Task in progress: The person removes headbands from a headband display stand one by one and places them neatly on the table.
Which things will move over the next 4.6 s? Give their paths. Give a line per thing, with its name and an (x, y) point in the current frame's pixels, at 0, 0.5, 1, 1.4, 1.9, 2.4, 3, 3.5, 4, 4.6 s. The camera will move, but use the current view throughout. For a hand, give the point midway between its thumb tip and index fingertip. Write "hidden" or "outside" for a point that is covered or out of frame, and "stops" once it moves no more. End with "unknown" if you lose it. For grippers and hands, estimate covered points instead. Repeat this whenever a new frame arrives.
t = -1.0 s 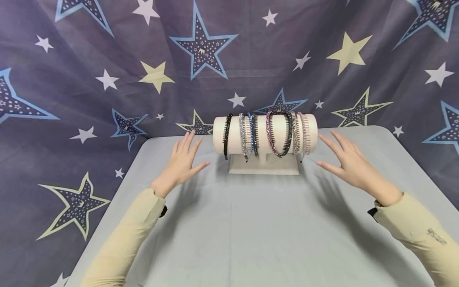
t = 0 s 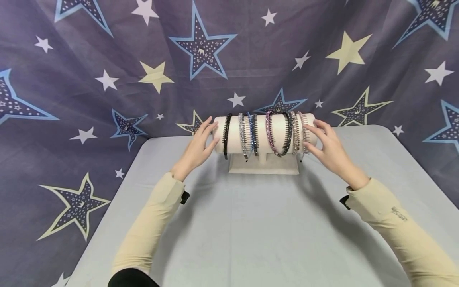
light pink beaded headband: (306, 132) (306, 131) (311, 130) (315, 130) (318, 128) (326, 124) (331, 125) (332, 133) (329, 140) (326, 146)
right hand: (300, 135) (298, 136) (302, 135) (308, 135) (314, 130) (324, 126) (334, 132) (338, 138) (337, 145) (336, 150)

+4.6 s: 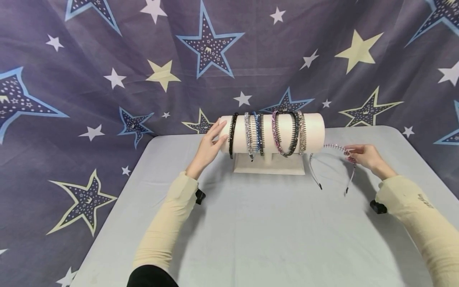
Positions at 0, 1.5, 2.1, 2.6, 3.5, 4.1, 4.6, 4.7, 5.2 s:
light pink beaded headband: (334, 147) (330, 153) (319, 154) stops
right hand: (343, 151) (339, 155) (337, 146) (333, 140) (312, 139) (299, 140) stops

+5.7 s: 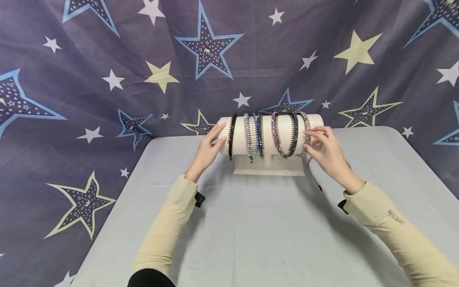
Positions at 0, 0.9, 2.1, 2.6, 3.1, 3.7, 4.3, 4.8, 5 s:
brown beaded toothed headband: (308, 131) (317, 131) (324, 128) (332, 127) (341, 126) (350, 124) (353, 127) (361, 132) (365, 136)
right hand: (300, 140) (312, 137) (318, 132) (326, 130) (336, 129) (353, 131) (364, 133) (375, 137) (379, 139)

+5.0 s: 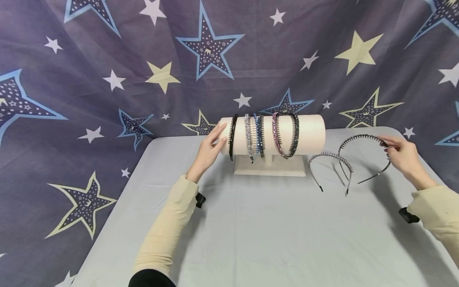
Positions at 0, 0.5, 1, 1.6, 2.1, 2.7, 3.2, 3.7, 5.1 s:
brown beaded toothed headband: (366, 136) (373, 145) (381, 150) (383, 155) (382, 157) (378, 161) stops
right hand: (380, 140) (383, 147) (391, 151) (389, 156) (389, 159) (381, 157) (361, 149) (346, 143) (299, 139)

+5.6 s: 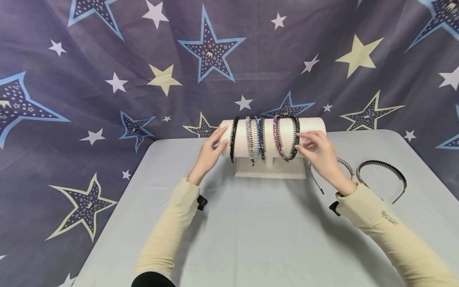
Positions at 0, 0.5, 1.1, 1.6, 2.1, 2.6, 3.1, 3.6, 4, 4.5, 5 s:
black toothed headband: (296, 136) (296, 136) (299, 136) (303, 136) (311, 136) (317, 136) (320, 136) (324, 135) (327, 134) (329, 134) (333, 134)
right hand: (292, 141) (288, 140) (291, 139) (296, 140) (303, 139) (309, 140) (313, 140) (317, 139) (319, 139) (322, 140) (327, 139)

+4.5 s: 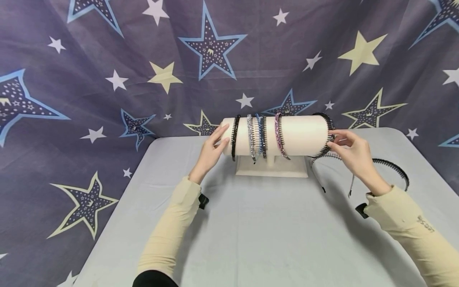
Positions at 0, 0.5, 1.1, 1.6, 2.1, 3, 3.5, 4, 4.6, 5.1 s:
black toothed headband: (331, 132) (336, 132) (343, 131) (349, 132) (355, 130) (355, 143) (358, 153) (365, 166) (376, 180) (388, 189)
right hand: (325, 138) (329, 137) (337, 134) (344, 136) (355, 137) (364, 149) (369, 159) (373, 170) (382, 182) (392, 191)

